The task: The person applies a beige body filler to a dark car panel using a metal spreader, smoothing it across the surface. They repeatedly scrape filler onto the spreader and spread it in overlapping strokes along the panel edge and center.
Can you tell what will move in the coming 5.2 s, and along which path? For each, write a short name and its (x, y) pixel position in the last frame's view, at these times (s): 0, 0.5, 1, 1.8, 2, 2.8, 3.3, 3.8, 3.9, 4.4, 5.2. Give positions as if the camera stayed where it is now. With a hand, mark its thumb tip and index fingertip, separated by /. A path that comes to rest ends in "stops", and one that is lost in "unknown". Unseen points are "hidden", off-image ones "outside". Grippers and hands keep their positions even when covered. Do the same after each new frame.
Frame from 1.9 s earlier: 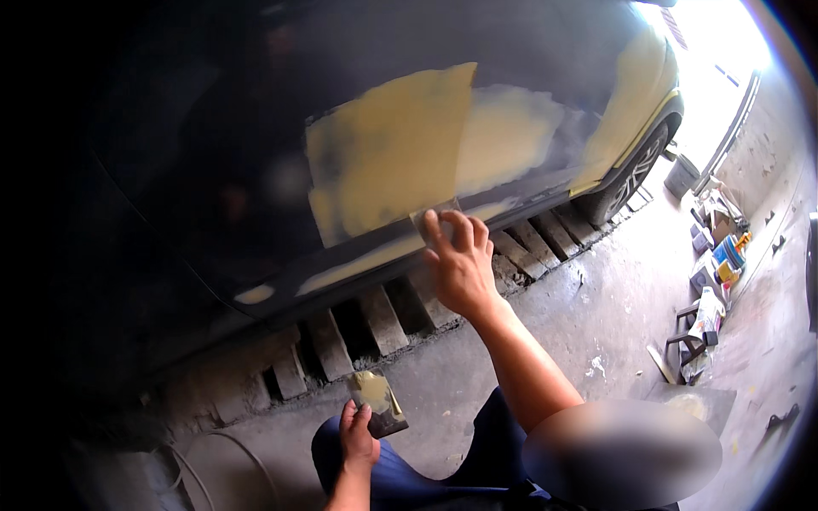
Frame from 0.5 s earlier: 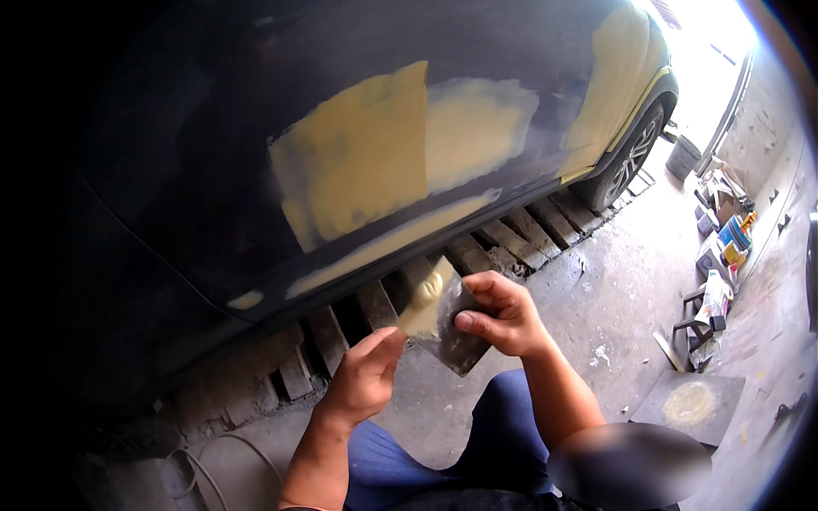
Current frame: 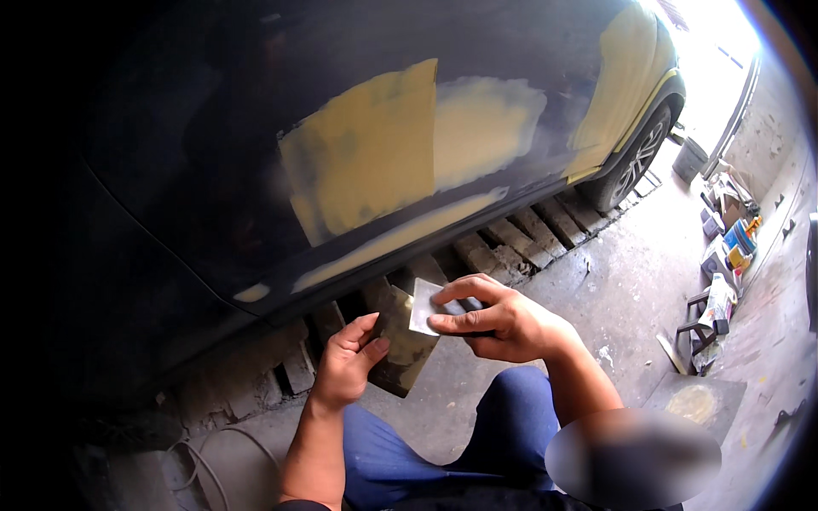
small metal spreader: (441, 310) (431, 286) (497, 134) (466, 79) (476, 84) (452, 169) (449, 211) (415, 283) (423, 261) (447, 112) (484, 96)
large metal filler plate: (400, 342) (399, 322) (264, 276) (271, 246) (269, 247) (265, 249) (264, 250) (352, 269) (343, 269) (265, 244) (265, 242)
left hand: (386, 343)/(389, 316) (388, 327)/(390, 305) (256, 294)/(255, 276) (259, 263)/(258, 244) (258, 263)/(256, 242) (253, 267)/(252, 243) (252, 267)/(249, 244) (342, 284)/(337, 260) (319, 282)/(315, 259) (254, 261)/(250, 241) (253, 259)/(251, 236)
right hand: (475, 332)/(433, 321) (455, 330)/(427, 302) (502, 170)/(500, 118) (470, 125)/(463, 73) (479, 129)/(469, 78) (454, 209)/(445, 162) (449, 244)/(441, 203) (434, 330)/(415, 289) (443, 290)/(425, 251) (446, 156)/(448, 99) (478, 146)/(478, 90)

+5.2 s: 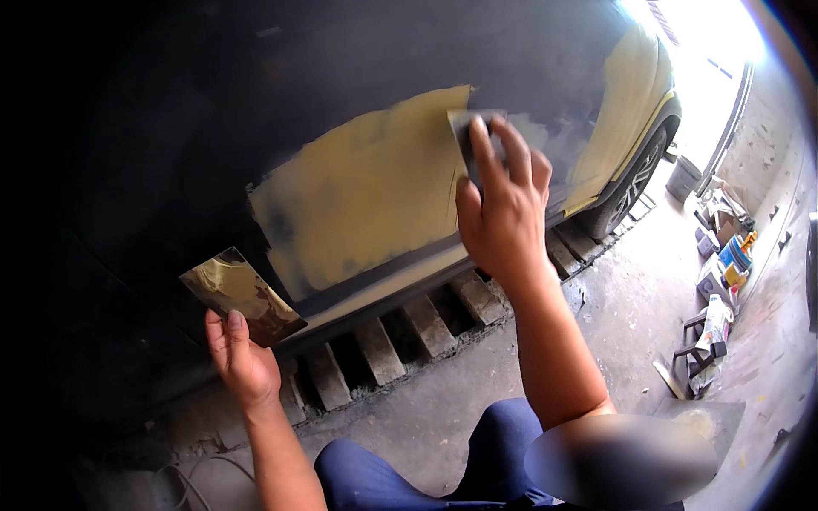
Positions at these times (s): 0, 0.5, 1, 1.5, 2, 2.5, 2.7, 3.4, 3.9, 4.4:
small metal spreader: (478, 138) (416, 256) (459, 232) (387, 166) (375, 168) (389, 142) (358, 193) (413, 182) (344, 228) (402, 170)
right hand: (470, 194)/(472, 131) (415, 296)/(411, 245) (453, 272)/(453, 221) (386, 219)/(377, 160) (379, 219)/(364, 164) (390, 200)/(390, 129) (361, 249)/(346, 184) (422, 226)/(420, 160) (355, 275)/(338, 216) (395, 222)/(400, 156)

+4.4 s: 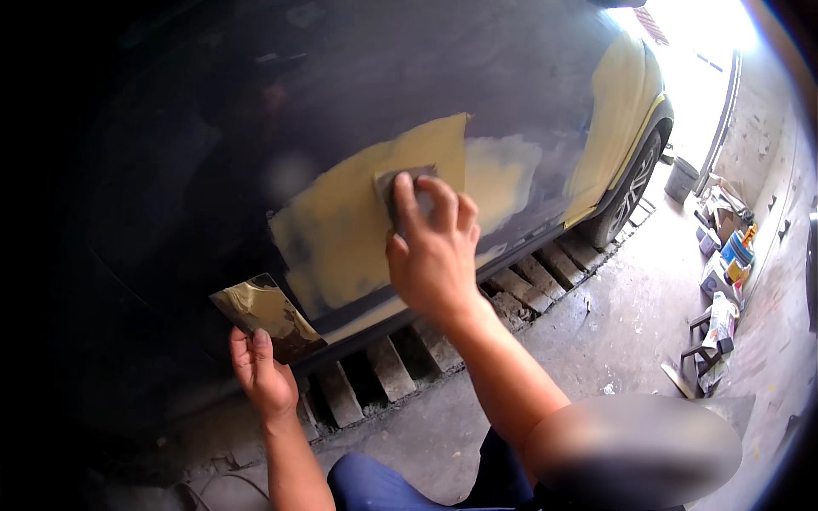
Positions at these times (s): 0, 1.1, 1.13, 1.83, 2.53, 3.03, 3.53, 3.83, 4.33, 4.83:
small metal spreader: (406, 193) (471, 162) (466, 180) (471, 295) (518, 205) (479, 144) (478, 157) (474, 203) (471, 253) (450, 351)
large metal filler plate: (267, 318) (263, 316) (263, 315) (336, 331) (289, 315) (267, 314) (266, 320) (263, 320) (263, 318) (384, 329)
left hand: (257, 335)/(253, 313) (252, 331)/(251, 310) (251, 332)/(250, 311) (324, 350)/(319, 333) (284, 343)/(278, 322) (259, 333)/(251, 307) (258, 341)/(248, 313) (252, 341)/(244, 313) (251, 338)/(247, 311) (377, 349)/(365, 319)
right hand: (402, 241)/(405, 180) (476, 210)/(477, 157) (470, 218)/(469, 167) (468, 333)/(469, 292) (520, 236)/(521, 197) (476, 182)/(477, 138) (479, 193)/(477, 151) (473, 240)/(470, 200) (470, 284)/(466, 249) (466, 390)/(449, 350)

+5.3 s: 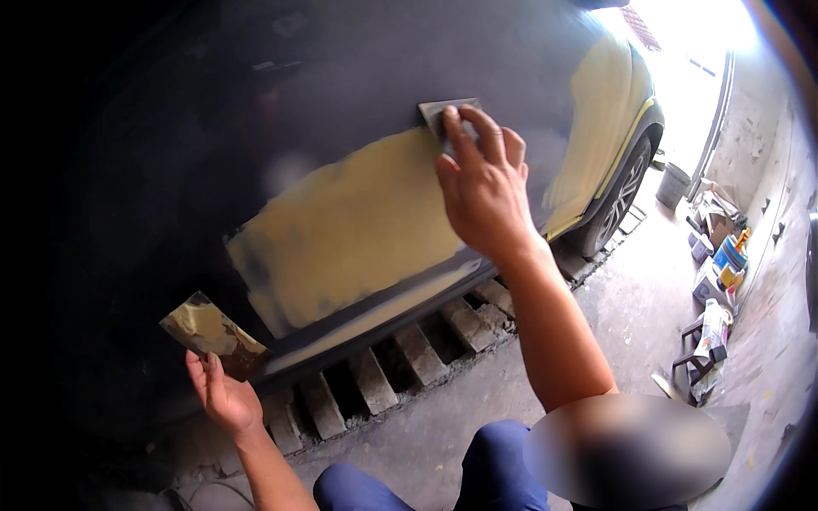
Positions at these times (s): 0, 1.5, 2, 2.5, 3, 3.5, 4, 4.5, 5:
small metal spreader: (451, 124) (407, 203) (444, 191) (432, 149) (478, 168) (433, 270) (463, 230) (434, 345) (523, 409)
large metal filler plate: (215, 336) (219, 341) (221, 342) (222, 342) (222, 342) (219, 344) (221, 341) (330, 367) (405, 383)
left hand: (207, 359)/(198, 333) (212, 365)/(201, 338) (211, 365)/(203, 341) (213, 364)/(204, 339) (212, 363)/(203, 338) (210, 366)/(203, 342) (209, 361)/(204, 335) (310, 386)/(301, 358) (384, 390)/(389, 364)
right hand: (446, 165)/(452, 113) (408, 241)/(413, 188) (438, 226)/(447, 176) (428, 195)/(436, 143) (467, 209)/(471, 165) (431, 300)/(428, 261) (462, 266)/(461, 226) (448, 392)/(439, 350) (533, 424)/(519, 394)

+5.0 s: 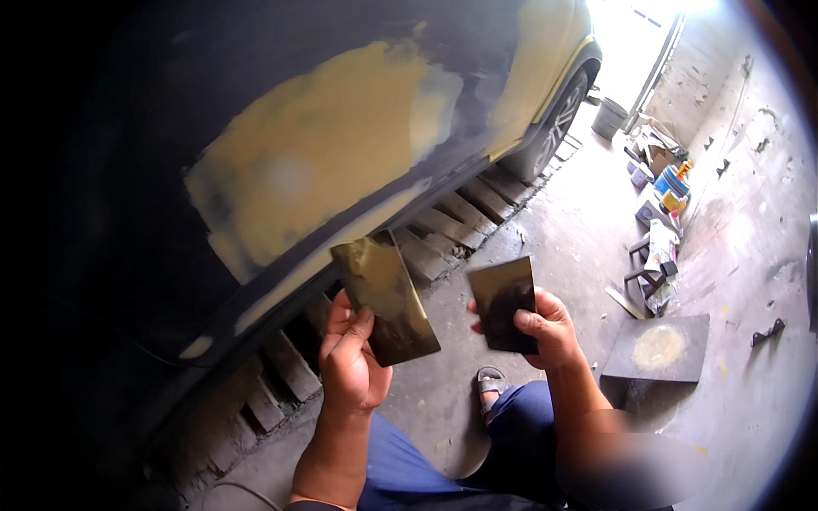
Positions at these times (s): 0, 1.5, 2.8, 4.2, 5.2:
small metal spreader: (504, 305) (478, 253) (450, 77) (421, 121) (425, 200)
large metal filler plate: (385, 298) (428, 302) (403, 272) (386, 274) (370, 266)
left hand: (365, 310)/(365, 282) (421, 309)/(410, 284) (395, 280)/(386, 263) (372, 277)/(372, 265) (363, 274)/(352, 254)
right hand: (517, 318)/(495, 293) (505, 271)/(490, 259) (454, 115)/(450, 70) (425, 158)/(419, 112) (431, 240)/(421, 199)

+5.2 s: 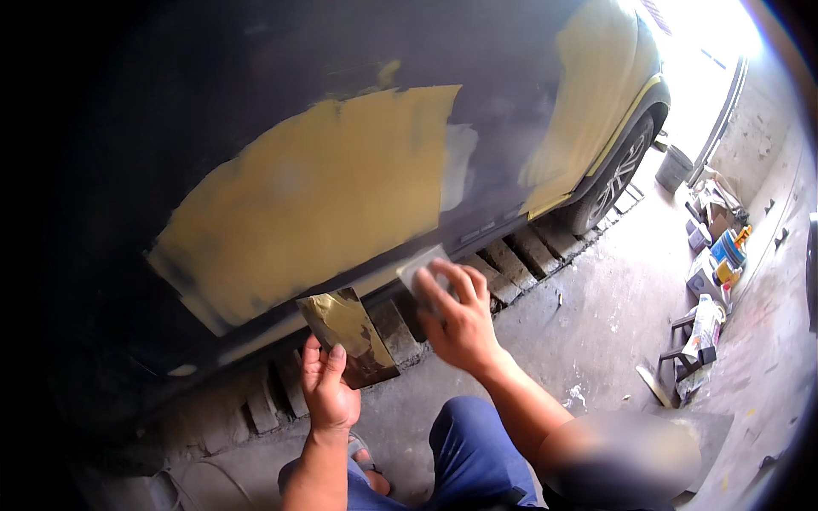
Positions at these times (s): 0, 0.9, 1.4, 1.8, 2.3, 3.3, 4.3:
small metal spreader: (426, 273) (409, 171) (442, 179) (368, 174) (436, 109) (421, 219) (415, 241)
large metal filler plate: (348, 337) (319, 335) (325, 333) (320, 333) (324, 334) (332, 327) (326, 326)
left hand: (337, 346)/(333, 320) (314, 352)/(301, 322) (318, 349)/(306, 319) (312, 348)/(300, 319) (316, 347)/(305, 320) (324, 342)/(316, 316) (317, 340)/(309, 313)
right hand: (426, 318)/(417, 274) (409, 220)/(404, 160) (439, 232)/(435, 170) (370, 228)/(358, 159) (430, 162)/(444, 97) (420, 259)/(416, 208) (416, 279)/(410, 231)

